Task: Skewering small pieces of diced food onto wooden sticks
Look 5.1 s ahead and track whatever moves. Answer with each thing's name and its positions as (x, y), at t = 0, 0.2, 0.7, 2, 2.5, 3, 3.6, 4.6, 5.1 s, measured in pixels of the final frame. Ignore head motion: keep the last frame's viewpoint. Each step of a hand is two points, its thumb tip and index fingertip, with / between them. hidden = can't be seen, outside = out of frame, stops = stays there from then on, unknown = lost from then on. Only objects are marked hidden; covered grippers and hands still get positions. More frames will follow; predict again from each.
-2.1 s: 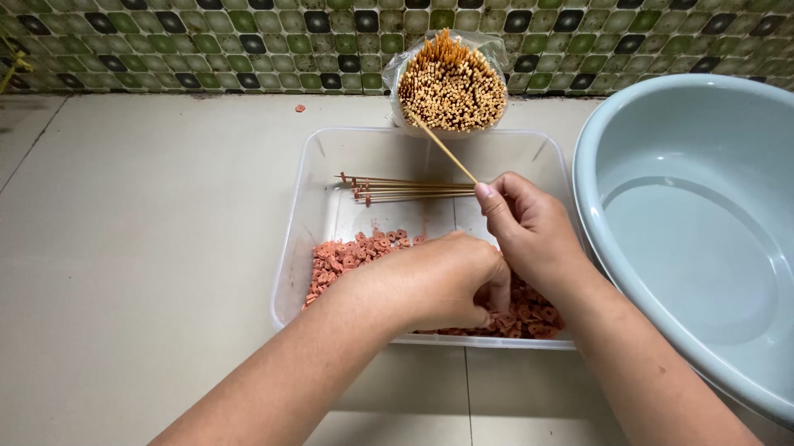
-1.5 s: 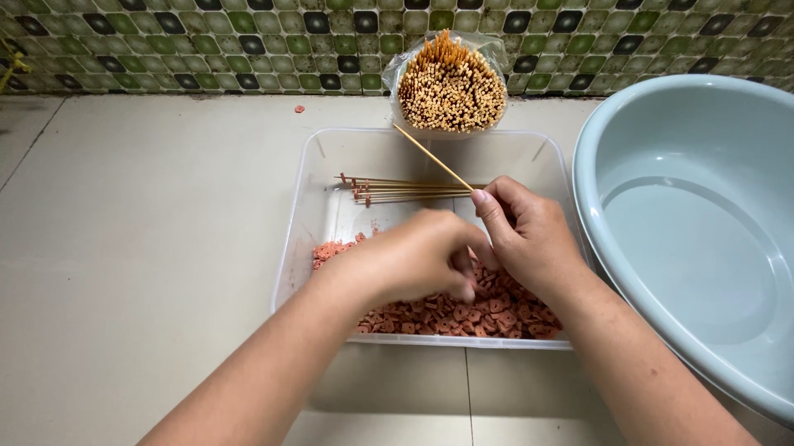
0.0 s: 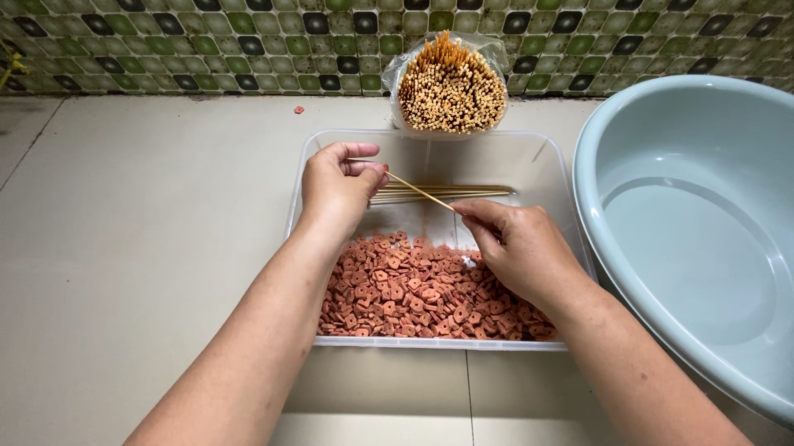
wooden skewer: (432, 197) (433, 197) (438, 199) (433, 221) (421, 202) stops
small reddish food slice: (385, 168) (388, 171) hidden hidden hidden hidden hidden hidden (350, 209)
left hand: (381, 171)/(376, 152) (381, 175)/(379, 154) (398, 180)/(402, 170) (408, 212)/(415, 225) (385, 186)/(389, 195) (418, 190)/(407, 190) (444, 100)/(433, 84) (453, 52)/(446, 54) (519, 149)/(520, 135)
right hand: (473, 220)/(453, 211) (472, 222)/(454, 211) (474, 221)/(458, 211) (473, 229)/(466, 219) (473, 231)/(466, 220) (472, 232)/(465, 223) (471, 233)/(464, 228) (471, 238)/(462, 230) (471, 239)/(464, 215)

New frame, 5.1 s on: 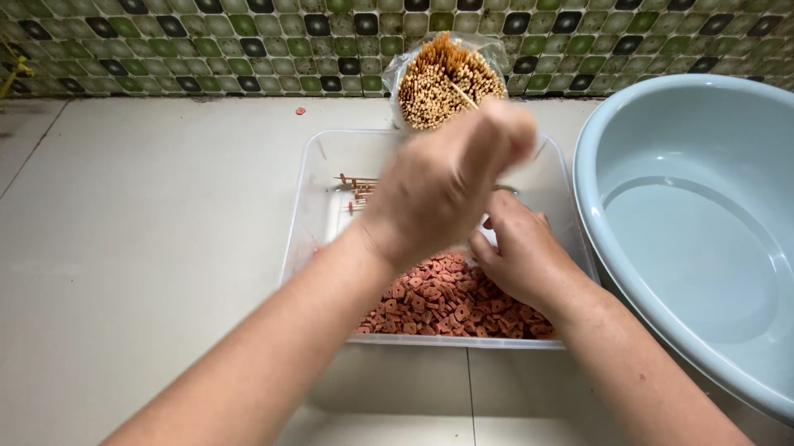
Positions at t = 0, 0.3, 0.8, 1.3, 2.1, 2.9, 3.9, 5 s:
wooden skewer: (466, 99) (499, 149) (449, 165) (416, 175) (450, 191) (447, 196) stops
left hand: (521, 144)/(522, 129) (573, 259)/(607, 258) (524, 234)/(547, 179) (326, 140)/(320, 104) (477, 278)/(473, 253) (458, 289)/(459, 285) (453, 320)/(468, 297) (465, 271)/(476, 265)
right hand: (473, 235)/(465, 212) (479, 207)/(505, 142) (475, 193)/(488, 211) (467, 202)/(459, 195) (491, 214)/(473, 211) (488, 214)/(470, 209) (486, 214)/(469, 216) (484, 212)/(474, 220)

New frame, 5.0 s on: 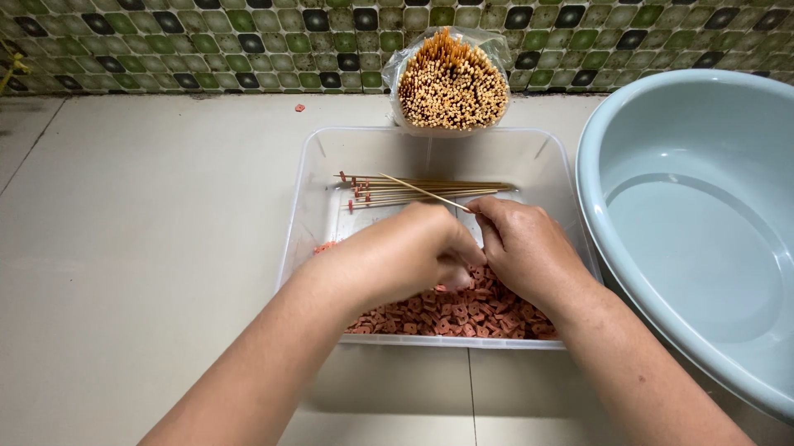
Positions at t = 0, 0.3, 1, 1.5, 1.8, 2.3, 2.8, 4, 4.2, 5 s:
left hand: (466, 273)/(477, 267) (447, 219)/(444, 207) (386, 169)/(386, 157) (373, 160)/(375, 151) (371, 161)/(374, 149) (372, 167)/(375, 157) (390, 168)/(389, 157) (385, 169)/(392, 160) stops
right hand: (485, 213)/(474, 221) (483, 215)/(469, 214) (485, 221)/(464, 209) (485, 226)/(462, 210) (488, 228)/(464, 212) (479, 216)/(456, 203) (485, 217)/(464, 201) (481, 219)/(472, 229) stops

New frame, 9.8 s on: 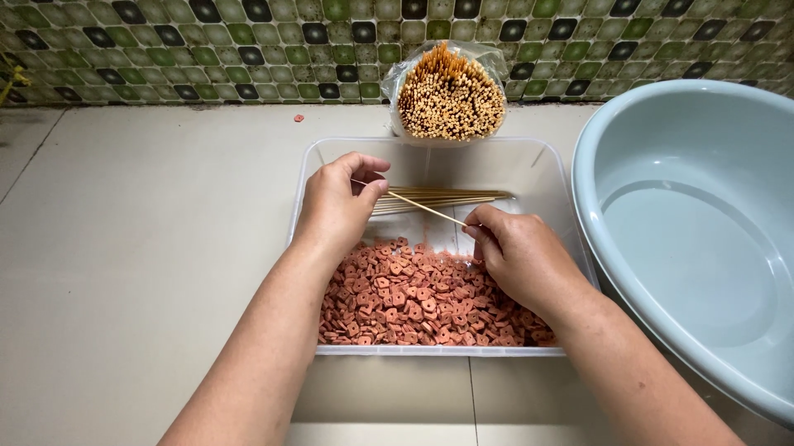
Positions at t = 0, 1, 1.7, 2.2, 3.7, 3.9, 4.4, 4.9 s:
left hand: (382, 185)/(387, 169) (381, 187)/(388, 169) (386, 191)/(389, 170) (406, 209)/(406, 205) (418, 192)/(420, 197) (479, 175)/(472, 186) (463, 108)/(461, 74) (462, 82)/(462, 83)

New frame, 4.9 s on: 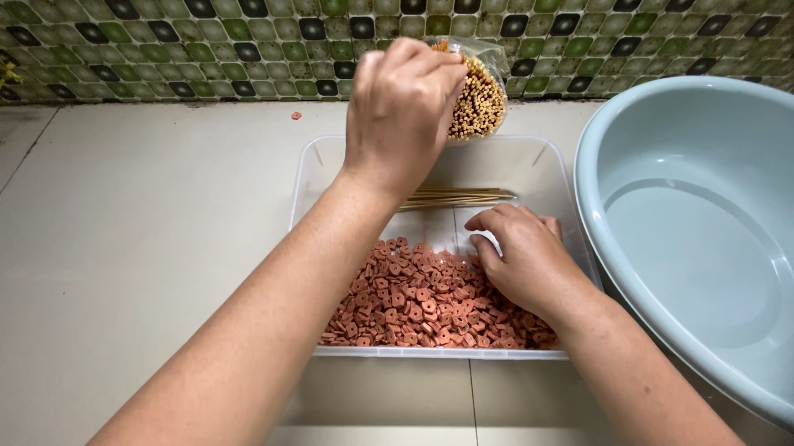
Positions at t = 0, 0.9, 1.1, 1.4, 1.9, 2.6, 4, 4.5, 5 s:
wooden skewer: hidden (444, 78) (366, 85) (334, 205) (411, 218) (436, 189) (433, 212) (440, 196) (433, 198)
left hand: (462, 79)/(462, 80) (406, 83)/(414, 81) (267, 70)/(268, 73) (193, 117)/(186, 94) (330, 140)/(316, 132) (429, 188)/(424, 177) (457, 292)/(458, 284) (402, 186)/(404, 177) (368, 162)/(370, 146)
right hand: (476, 237)/(468, 231) (476, 236)/(466, 230) (478, 233)/(465, 224) (478, 224)/(469, 198) (453, 234)/(438, 215) (487, 225)/(462, 200) (488, 237)/(463, 215) (484, 226)/(463, 211) (482, 233)/(456, 212)

